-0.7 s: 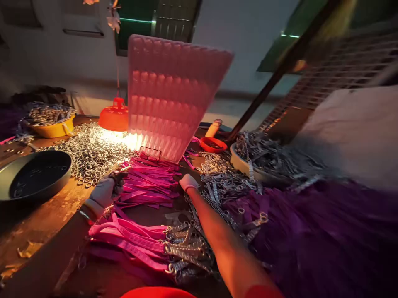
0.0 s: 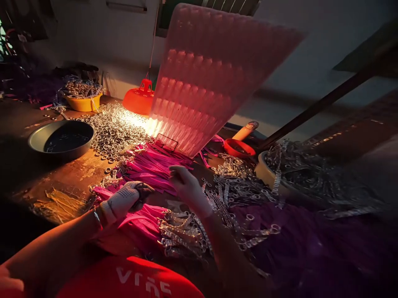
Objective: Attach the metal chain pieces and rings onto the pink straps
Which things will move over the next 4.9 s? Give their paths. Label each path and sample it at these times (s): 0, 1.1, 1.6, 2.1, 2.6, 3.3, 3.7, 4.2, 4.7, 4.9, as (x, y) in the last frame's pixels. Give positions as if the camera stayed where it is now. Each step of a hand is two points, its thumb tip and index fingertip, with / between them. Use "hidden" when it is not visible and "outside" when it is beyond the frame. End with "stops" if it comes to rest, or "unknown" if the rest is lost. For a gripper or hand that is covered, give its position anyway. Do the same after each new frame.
pink strap: hidden hidden hidden (161, 163) (162, 163) (176, 190) (172, 189) (169, 191) (146, 195) hidden
handful of metal rings: (142, 195) (146, 197) (150, 199) hidden hidden (151, 203) (146, 207) (144, 208) (141, 208) (140, 208)
metal chain piece: hidden (158, 193) (162, 197) (178, 190) (173, 187) (158, 202) (158, 203) (157, 206) (180, 215) hidden
left hand: (150, 193)/(148, 197) (159, 193)/(152, 198) (164, 192)/(158, 196) (183, 173)/(181, 174) (169, 178)/(167, 181) (159, 207)/(156, 208) (157, 207)/(154, 210) (157, 208)/(156, 214) (125, 191)/(131, 183) (154, 200)/(155, 194)

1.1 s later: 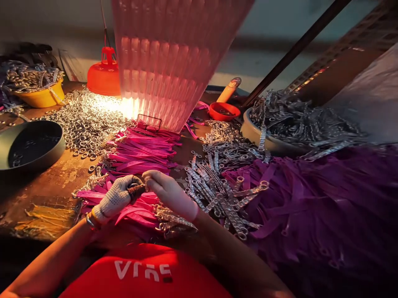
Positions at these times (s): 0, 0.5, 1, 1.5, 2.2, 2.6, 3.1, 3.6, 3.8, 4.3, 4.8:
pink strap: hidden hidden (144, 149) (142, 151) (163, 176) (159, 176) (157, 178) (134, 189) hidden hidden hidden
handful of metal rings: (133, 192) (138, 193) hidden hidden (139, 198) (136, 202) (133, 204) (131, 205) (129, 206) (137, 214) (134, 211)
metal chain piece: (144, 185) (151, 186) (167, 174) (160, 173) (148, 193) (148, 194) (148, 196) (173, 198) hidden hidden hidden
metal chain piece: hidden hidden hidden hidden hidden hidden hidden hidden (190, 169) (158, 186) (146, 193)
left hand: (145, 185)/(140, 191) (150, 182)/(146, 187) (169, 154)/(168, 155) (153, 166)/(153, 169) (149, 199)/(147, 200) (147, 199)/(145, 202) (147, 200)/(149, 205) (109, 193)/(115, 182) (141, 193)/(144, 185) (151, 202)/(155, 196) (143, 195)/(145, 201)
right hand: (146, 183)/(141, 182) (151, 190)/(153, 192) (167, 172)/(166, 178) (161, 176)/(155, 169) (157, 198)/(152, 196) (153, 198)/(152, 189) (153, 202)/(153, 200) (171, 195)/(178, 195) (187, 170)/(189, 168) (158, 185)/(155, 180) (149, 192)/(147, 190)

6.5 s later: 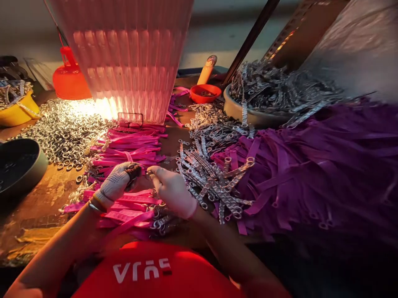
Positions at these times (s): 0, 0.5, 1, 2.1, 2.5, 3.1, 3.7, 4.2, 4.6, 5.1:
pink strap: (129, 157) (126, 170) (128, 171) (114, 201) hidden hidden hidden hidden hidden hidden
pink strap: hidden hidden hidden hidden hidden hidden (120, 159) (129, 176) stops
handful of metal rings: hidden hidden hidden (120, 217) (127, 215) (137, 211) (130, 210) (124, 208) (103, 208) (77, 207)
metal chain piece: (149, 174) (143, 189) (143, 197) hidden hidden hidden hidden hidden hidden hidden
metal chain piece: hidden hidden hidden (179, 159) (135, 193) (149, 197) (166, 177) (138, 188) (138, 199) (143, 204)
left hand: (141, 166)/(140, 175) (141, 194)/(142, 200) (137, 201)/(142, 205) (129, 198)/(137, 196) unknown
right hand: (152, 176)/(147, 172) (147, 189)/(146, 187) (146, 201)/(149, 198) (178, 159)/(178, 160) (137, 196)/(129, 189) (151, 197)/(154, 204) (169, 178)/(163, 176) (144, 191)/(140, 186) (143, 200)/(139, 191) (145, 211)/(151, 205)

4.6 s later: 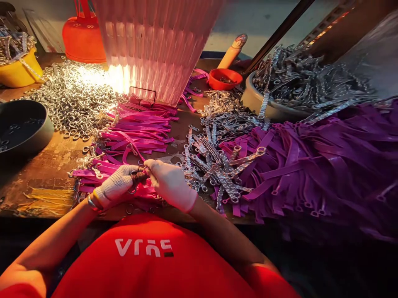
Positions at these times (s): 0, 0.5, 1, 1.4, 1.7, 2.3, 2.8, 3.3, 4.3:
handful of metal rings: (112, 173) (86, 169) (60, 165) (117, 221) hidden hidden hidden hidden hidden
metal chain piece: (145, 171) (149, 176) (168, 180) hidden hidden hidden hidden hidden hidden
metal chain piece: hidden hidden hidden (181, 150) (180, 150) (163, 176) (136, 217) (145, 192) (164, 156)
left hand: (146, 178)/(143, 184) (149, 181)/(148, 188) (71, 150)/(81, 143) (117, 195)/(130, 206) (132, 232)/(138, 231) (124, 269)/(129, 261) (129, 235)/(132, 227) (146, 207)/(141, 206) (149, 164)/(150, 164)
right hand: (149, 172)/(146, 164) (150, 183)/(155, 180) (161, 182)/(171, 177) (181, 153)/(182, 149) (182, 150)/(181, 148) (135, 226)/(134, 224) (137, 226)/(130, 220) (145, 203)/(138, 195) (165, 157)/(161, 154)

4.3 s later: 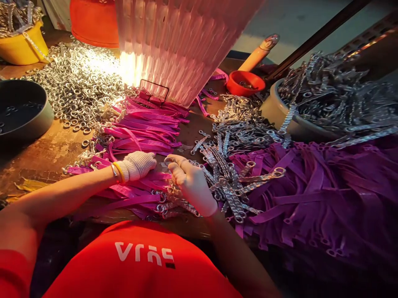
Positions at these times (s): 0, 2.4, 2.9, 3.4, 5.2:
left hand: (151, 167)/(152, 167) (144, 167)/(142, 161) (141, 164)/(143, 162) unknown
right hand: (171, 164)/(166, 160) (174, 156)/(171, 154) (146, 162)/(142, 157) (143, 166)/(144, 166) unknown

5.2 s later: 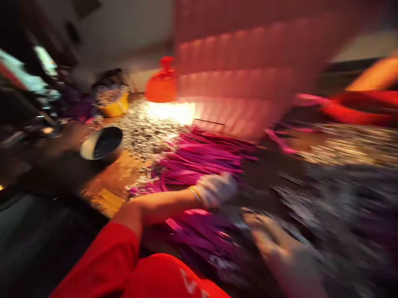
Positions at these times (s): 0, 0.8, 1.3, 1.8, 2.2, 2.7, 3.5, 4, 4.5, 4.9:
pink strap: hidden hidden hidden (171, 189) (174, 191) (181, 192) (186, 197) (179, 196) (174, 194) hidden
metal chain piece: hidden hidden hidden hidden hidden hidden hidden hidden (295, 222) (211, 213)

